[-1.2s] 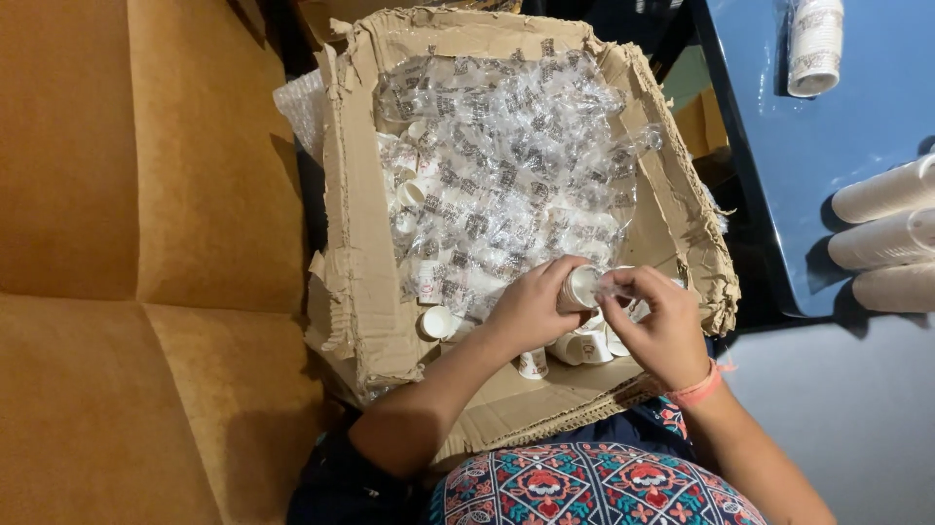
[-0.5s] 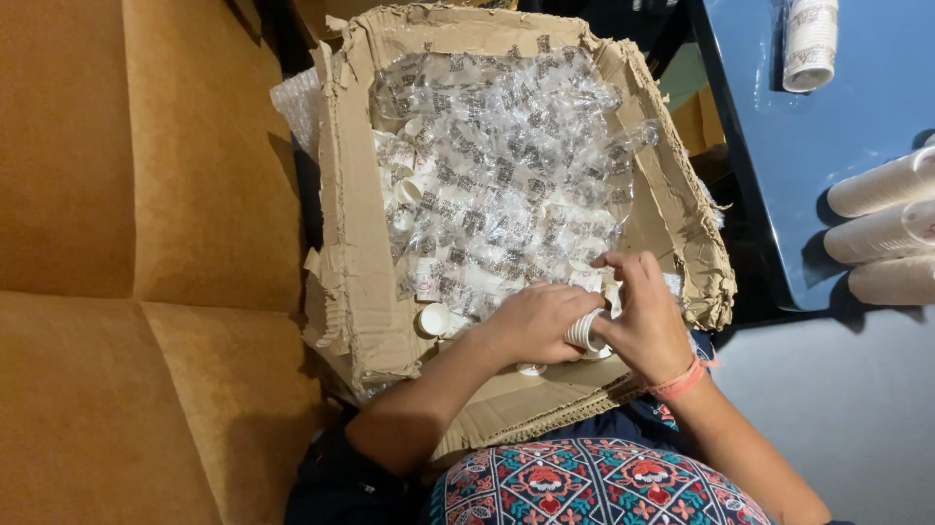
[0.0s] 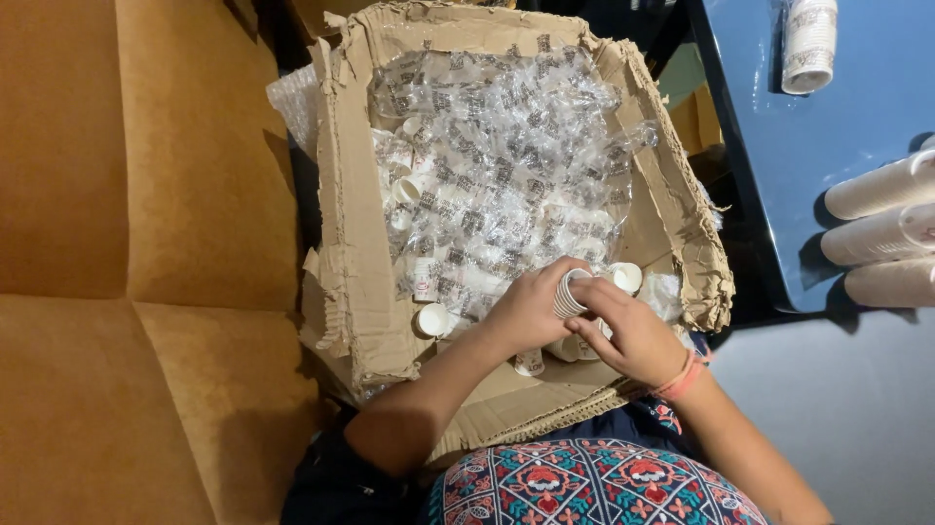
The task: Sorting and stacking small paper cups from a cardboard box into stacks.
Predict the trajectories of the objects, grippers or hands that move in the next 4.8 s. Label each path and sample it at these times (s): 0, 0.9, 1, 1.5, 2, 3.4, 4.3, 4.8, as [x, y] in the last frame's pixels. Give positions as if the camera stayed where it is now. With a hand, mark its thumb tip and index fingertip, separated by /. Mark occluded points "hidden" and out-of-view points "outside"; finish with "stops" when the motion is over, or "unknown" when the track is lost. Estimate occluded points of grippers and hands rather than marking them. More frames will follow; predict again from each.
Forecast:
plastic-wrapped stack of paper cups: [570, 296] [579, 271] [584, 264] [791, 192] [803, 177] [835, 147] stops
left hand: [588, 322]/[586, 272] [589, 302]/[577, 247] [591, 305]/[578, 251] [585, 293]/[562, 233] [581, 291]/[557, 232] [511, 245]/[495, 211] [562, 282]/[539, 228] [562, 285]/[529, 227]
right hand: [574, 326]/[573, 298] [589, 301]/[588, 278] [584, 312]/[590, 269] [721, 231]/[788, 194] [747, 209]/[842, 184] [582, 274]/[582, 226] [576, 238]/[579, 222] [574, 249]/[560, 228]

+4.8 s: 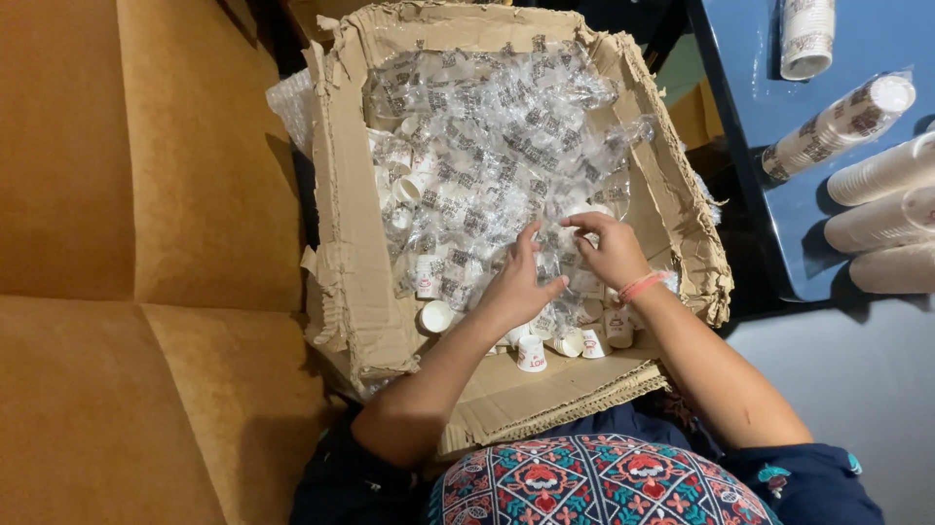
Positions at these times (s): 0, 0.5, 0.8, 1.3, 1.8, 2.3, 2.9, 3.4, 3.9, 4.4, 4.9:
empty clear printed plastic sleeve: [561, 257] [573, 247] [573, 242] [566, 260] [570, 278] [574, 288] [573, 295] [629, 188] [577, 281] [571, 279] [543, 275]
left hand: [567, 279]/[534, 220] [549, 272]/[538, 217] [554, 276]/[538, 218] [565, 294]/[533, 216] [577, 307]/[582, 223] [584, 314]/[588, 224] [588, 310]/[588, 227] [562, 260]/[514, 198] [527, 256]/[561, 210] [582, 280]/[581, 231] [553, 249]/[544, 219]
right hand: [579, 242]/[565, 221] [609, 214]/[626, 168] [606, 222]/[602, 213] [584, 262]/[582, 248] [589, 311]/[565, 252] [583, 321]/[572, 290] [591, 330]/[572, 297] [633, 285]/[632, 236] [572, 332]/[555, 280] [550, 330]/[548, 290] [539, 344]/[531, 286]

